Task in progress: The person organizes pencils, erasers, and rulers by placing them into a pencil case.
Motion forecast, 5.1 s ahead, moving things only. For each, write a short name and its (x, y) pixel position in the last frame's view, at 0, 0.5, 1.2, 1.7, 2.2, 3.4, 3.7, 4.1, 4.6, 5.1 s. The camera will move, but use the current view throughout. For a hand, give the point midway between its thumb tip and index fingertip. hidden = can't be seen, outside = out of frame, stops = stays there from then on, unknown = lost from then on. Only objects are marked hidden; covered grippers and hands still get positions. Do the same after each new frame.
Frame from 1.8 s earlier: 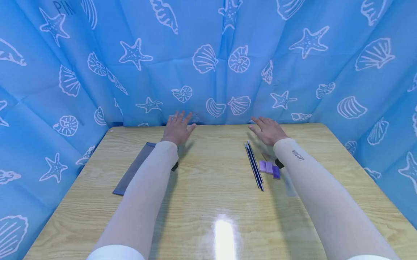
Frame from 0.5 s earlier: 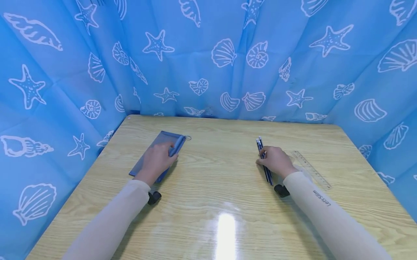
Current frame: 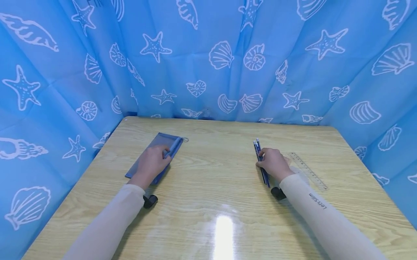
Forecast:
blue mesh pencil case: (156, 157) (157, 157) (172, 157) (177, 160) (179, 160) (183, 159) (187, 158) (192, 158) (196, 158) (201, 159)
dark blue pencil: (260, 162) (260, 162) (262, 162) (262, 162) (261, 164) (244, 155) (240, 156) (232, 158) (231, 159) (228, 160)
left hand: (173, 154) (172, 152) (181, 150) (183, 150) (184, 151) (189, 148) (192, 147) (196, 147) (203, 147) (208, 149)
right hand: (262, 161) (262, 160) (264, 161) (265, 163) (264, 162) (248, 153) (244, 155) (237, 157) (235, 158) (232, 159)

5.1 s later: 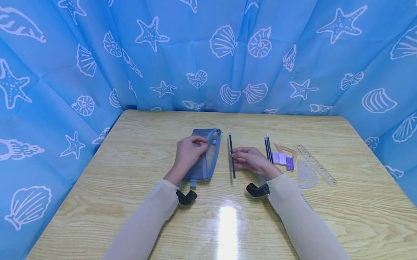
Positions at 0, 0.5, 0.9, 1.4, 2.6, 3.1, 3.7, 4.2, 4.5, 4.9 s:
dark blue pencil: (232, 155) (228, 157) (226, 157) (221, 158) hidden hidden hidden hidden hidden hidden
left hand: (211, 144) (215, 144) (217, 145) stops
right hand: (236, 154) (232, 156) (229, 156) (226, 156) (226, 154) (268, 148) (273, 155) stops

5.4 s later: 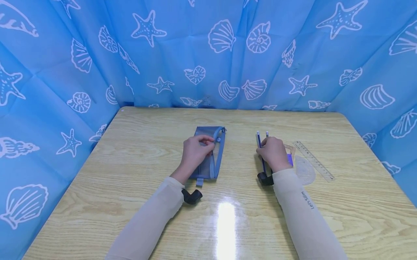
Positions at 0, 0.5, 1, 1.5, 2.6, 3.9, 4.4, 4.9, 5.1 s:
dark blue pencil: (262, 155) (253, 153) (248, 152) (242, 152) (230, 154) (222, 155) hidden hidden hidden
right hand: (264, 148) (257, 145) (253, 146) (247, 147) (235, 149) (228, 148) (227, 147) (255, 138) (268, 140)

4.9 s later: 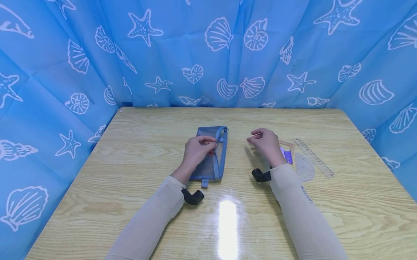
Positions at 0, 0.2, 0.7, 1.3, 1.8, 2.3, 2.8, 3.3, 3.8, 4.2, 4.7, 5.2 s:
dark blue pencil: (269, 150) (269, 150) (269, 150) (267, 149) (264, 149) (257, 146) (256, 142) (250, 143) (243, 148) (238, 151) (231, 155) (226, 155)
right hand: (254, 136) (267, 138) (273, 146) (271, 146) (264, 143) (257, 138) (259, 135) (254, 136) (247, 140) (242, 144) (234, 147) (230, 146)

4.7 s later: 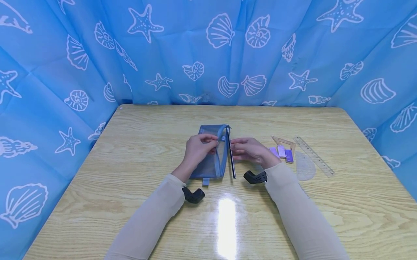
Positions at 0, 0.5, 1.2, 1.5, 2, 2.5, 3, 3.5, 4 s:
dark blue pencil: (231, 153) (226, 153) (221, 151) hidden hidden hidden hidden hidden hidden
light purple eraser: (274, 152) (274, 152) (274, 152) (274, 152) (274, 152) (274, 152) (273, 152) (266, 146) (261, 146)
right hand: (235, 145) (231, 144) (229, 145) (232, 143) (257, 136) (272, 150) (276, 154) (267, 148) (261, 149)

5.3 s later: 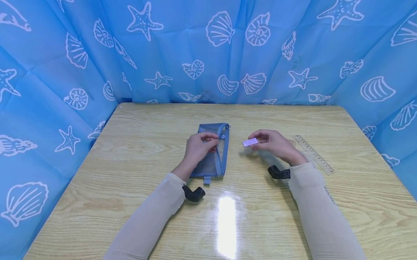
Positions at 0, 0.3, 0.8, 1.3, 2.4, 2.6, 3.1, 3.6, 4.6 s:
light purple eraser: (250, 142) (244, 144) (227, 156) (222, 162) (211, 164) stops
light purple eraser: (281, 149) (281, 149) (281, 149) (281, 149) (281, 149) (281, 149) (281, 149) (280, 148) (259, 143)
right hand: (254, 143) (248, 145) (233, 155) (227, 162) (229, 160) (247, 146) (280, 147) (281, 148) (260, 145)

